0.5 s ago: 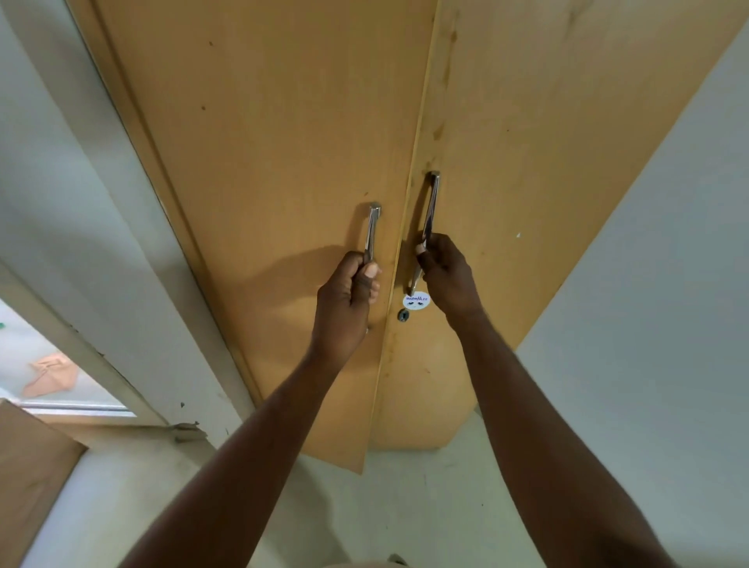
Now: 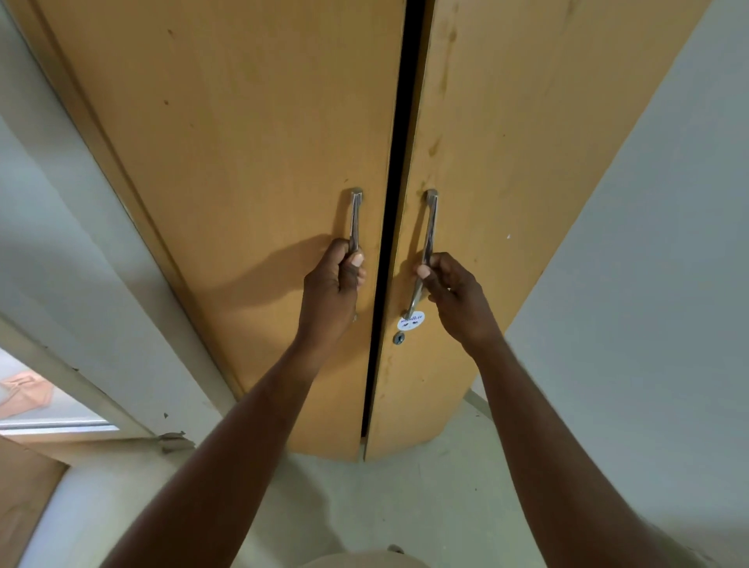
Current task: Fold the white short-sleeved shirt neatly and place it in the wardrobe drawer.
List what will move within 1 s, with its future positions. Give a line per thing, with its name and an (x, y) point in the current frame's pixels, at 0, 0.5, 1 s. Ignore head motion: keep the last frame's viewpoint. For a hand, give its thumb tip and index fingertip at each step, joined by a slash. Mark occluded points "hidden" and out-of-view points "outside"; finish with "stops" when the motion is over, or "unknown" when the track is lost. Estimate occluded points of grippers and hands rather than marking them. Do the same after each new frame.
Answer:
wooden wardrobe door with lock and white sticker: (509, 182) (501, 163) (501, 162)
left hand: (357, 256)/(364, 263) (362, 225)/(366, 233) (363, 225)/(366, 238)
right hand: (421, 268)/(421, 281) (401, 235)/(406, 249) (399, 235)/(400, 246)

